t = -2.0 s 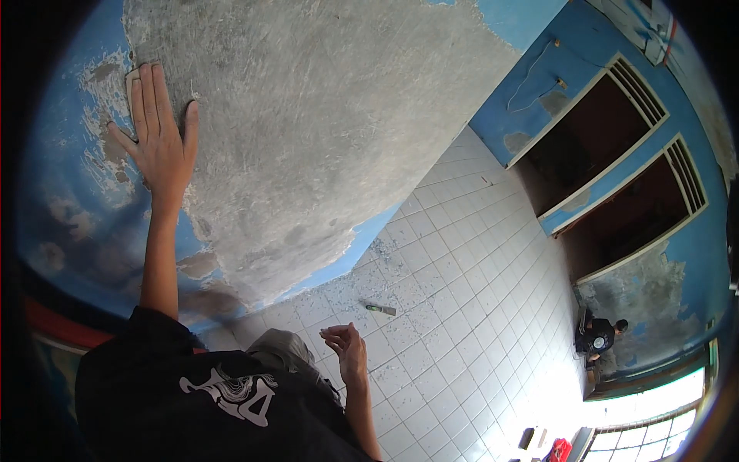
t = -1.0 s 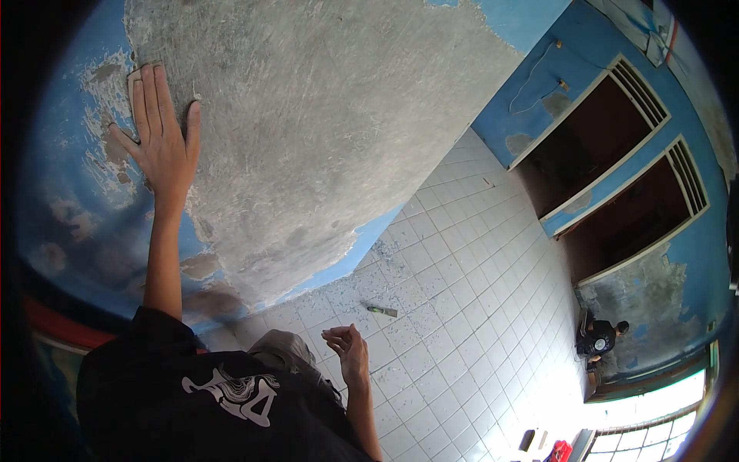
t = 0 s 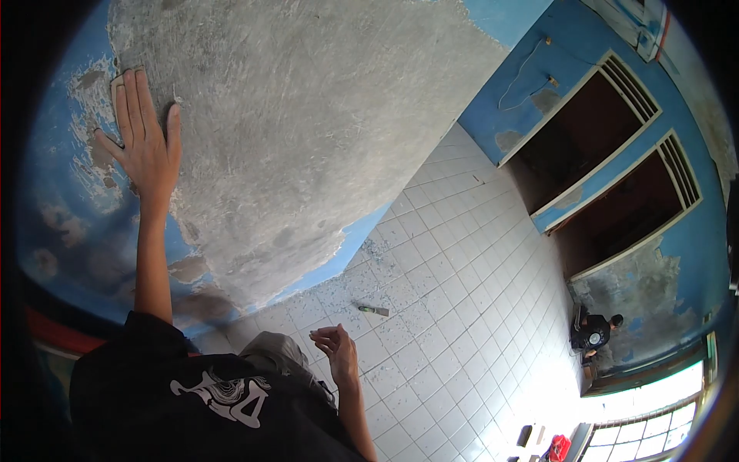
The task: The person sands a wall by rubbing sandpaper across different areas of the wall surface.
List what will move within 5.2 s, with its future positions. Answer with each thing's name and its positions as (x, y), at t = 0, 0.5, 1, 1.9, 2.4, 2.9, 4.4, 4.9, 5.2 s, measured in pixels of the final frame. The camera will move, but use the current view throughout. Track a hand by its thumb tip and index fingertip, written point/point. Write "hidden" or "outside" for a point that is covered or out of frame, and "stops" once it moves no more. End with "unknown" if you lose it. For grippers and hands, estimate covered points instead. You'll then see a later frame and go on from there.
folded sandpaper sheet: (126, 98) (126, 99) (121, 100) (117, 91) (117, 103) (125, 97) (157, 161) (112, 82) (110, 70)
right hand: (342, 326)/(320, 332) (339, 327)/(318, 333) (340, 329)/(320, 334) (331, 334)/(319, 336) (327, 329)/(319, 332) (326, 326)/(317, 329) (318, 335)/(310, 328) (321, 341)/(313, 332) (327, 338)/(315, 333)

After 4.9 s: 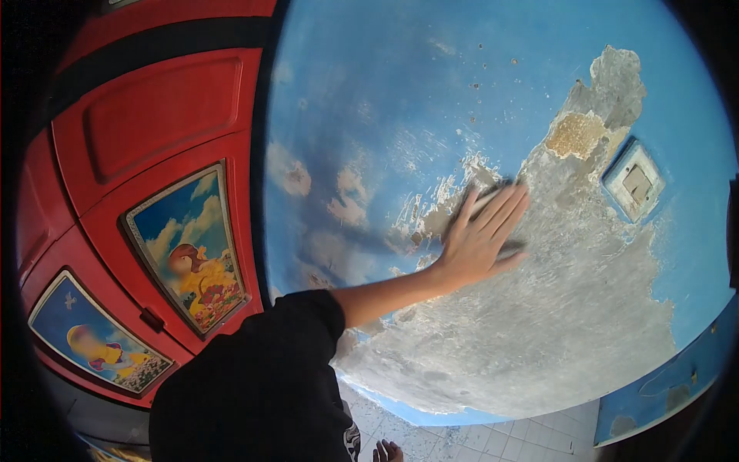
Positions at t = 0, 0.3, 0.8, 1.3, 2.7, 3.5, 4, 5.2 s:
folded sandpaper sheet: (494, 200) (502, 194) (515, 182) (537, 154) (524, 159) (472, 268) (546, 229) (589, 397)
right hand: (393, 454)/(393, 445) (400, 457)/(394, 447) (404, 459)/(402, 452) (412, 459)/(407, 451) (406, 457)/(403, 447) (396, 458)/(396, 450) outside/(397, 455) (490, 461)/(480, 454)

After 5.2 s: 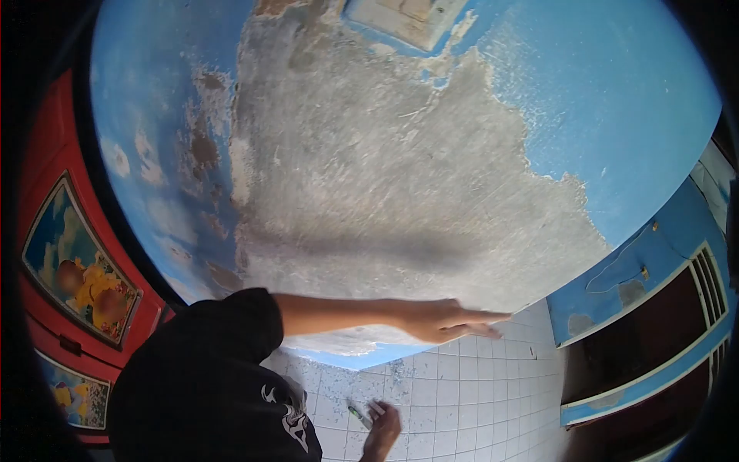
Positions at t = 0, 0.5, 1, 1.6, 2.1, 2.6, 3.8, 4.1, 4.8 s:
folded sandpaper sheet: (479, 322) (458, 344) (540, 285) (560, 264) (512, 252) (556, 257) (531, 271) (462, 281) (514, 287)
left hand: (470, 329)/(509, 315) (452, 345)/(463, 330) (401, 253)/(406, 251) (366, 208)/(356, 180) (357, 212)/(344, 180) (347, 218)/(336, 186) (347, 196)/(331, 167) (389, 219)/(386, 193) (378, 226)/(366, 184)
right hand: (391, 409)/(382, 401) (460, 353)/(463, 347) (525, 289)/(533, 282) (544, 266)/(562, 256) (515, 264)/(533, 247) (551, 262)/(569, 251) (527, 274)/(536, 265) (471, 283)/(478, 272) (481, 283)/(508, 291)

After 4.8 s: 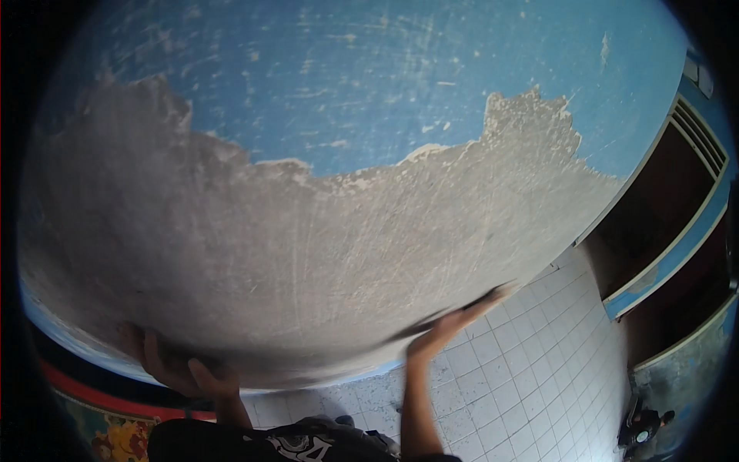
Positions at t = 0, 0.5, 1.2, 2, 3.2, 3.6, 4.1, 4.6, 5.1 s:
folded sandpaper sheet: (485, 299) (404, 332) (479, 311) (468, 322) (441, 341) (403, 358) (413, 404) (233, 292) (357, 313)
left hand: (209, 368)/(152, 343) (239, 362)/(176, 354) (194, 357)/(153, 329) (214, 367)/(154, 337) (205, 360)/(145, 324) (203, 379)/(150, 347) (417, 417)/(422, 403) (260, 352)/(235, 298) (370, 332)/(372, 309)
right hand: (429, 320)/(481, 301) (375, 337)/(443, 321) (457, 320)/(486, 309) (472, 325)/(478, 314) (449, 342)/(446, 331) (404, 362)/(413, 352) (418, 418)/(416, 404) outside outside

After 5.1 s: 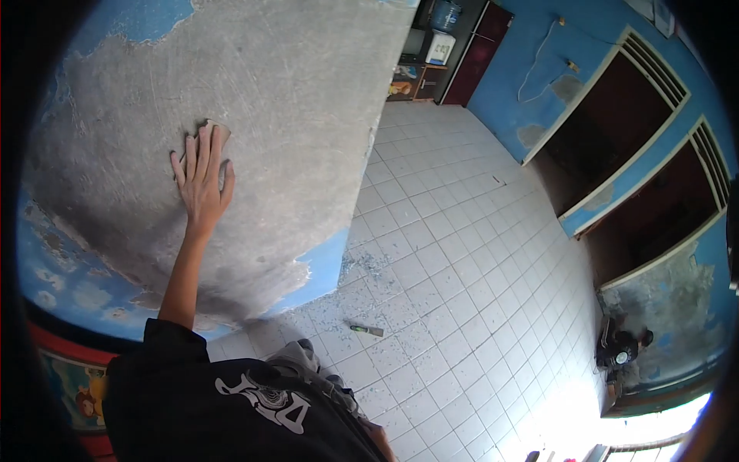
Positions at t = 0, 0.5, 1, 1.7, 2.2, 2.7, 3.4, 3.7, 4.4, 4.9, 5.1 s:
folded sandpaper sheet: (210, 141) (214, 154) (214, 155) (226, 172) (247, 228) hidden hidden hidden hidden hidden hidden
black smartphone: hidden hidden hidden (346, 447) (367, 396) (360, 400) (348, 407) (351, 411) (398, 407) hidden hidden
left hand: (227, 163)/(216, 132) (233, 176)/(225, 145) (237, 180)/(226, 144) (234, 194)/(236, 168) (260, 246)/(256, 227) unknown
right hand: (360, 426)/(360, 422) (365, 435)/(365, 430) (342, 449)/(343, 443) (353, 447)/(354, 442) (378, 390)/(370, 390) unknown

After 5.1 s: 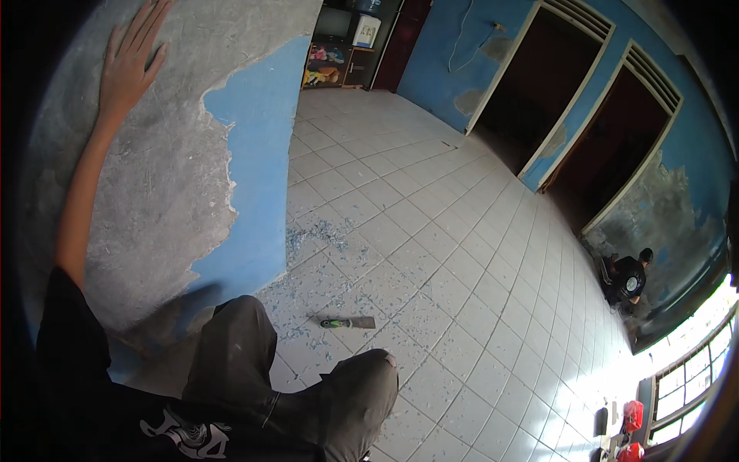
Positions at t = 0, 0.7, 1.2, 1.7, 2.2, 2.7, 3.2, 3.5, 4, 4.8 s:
folded sandpaper sheet: hidden (148, 46) (151, 108) (191, 148) (189, 153) (184, 180) (193, 222) (195, 169) (196, 176) (201, 237)
left hand: (163, 37)/(171, 0) (139, 77)/(157, 46) (143, 132)/(156, 106) (176, 163)/(193, 142) (178, 160)/(191, 135) (130, 173)/(139, 161) (120, 172)/(131, 160) (131, 174)/(140, 161) (130, 167)/(140, 154) (187, 205)/(196, 198)
right hand: (359, 444)/(371, 442) (401, 380)/(413, 379) (164, 187)/(141, 146) (184, 205)/(182, 163) (170, 191)/(177, 156) (166, 205)/(183, 175) (173, 243)/(200, 208) (170, 211)/(199, 170) (168, 220)/(200, 179) (179, 263)/(205, 229)

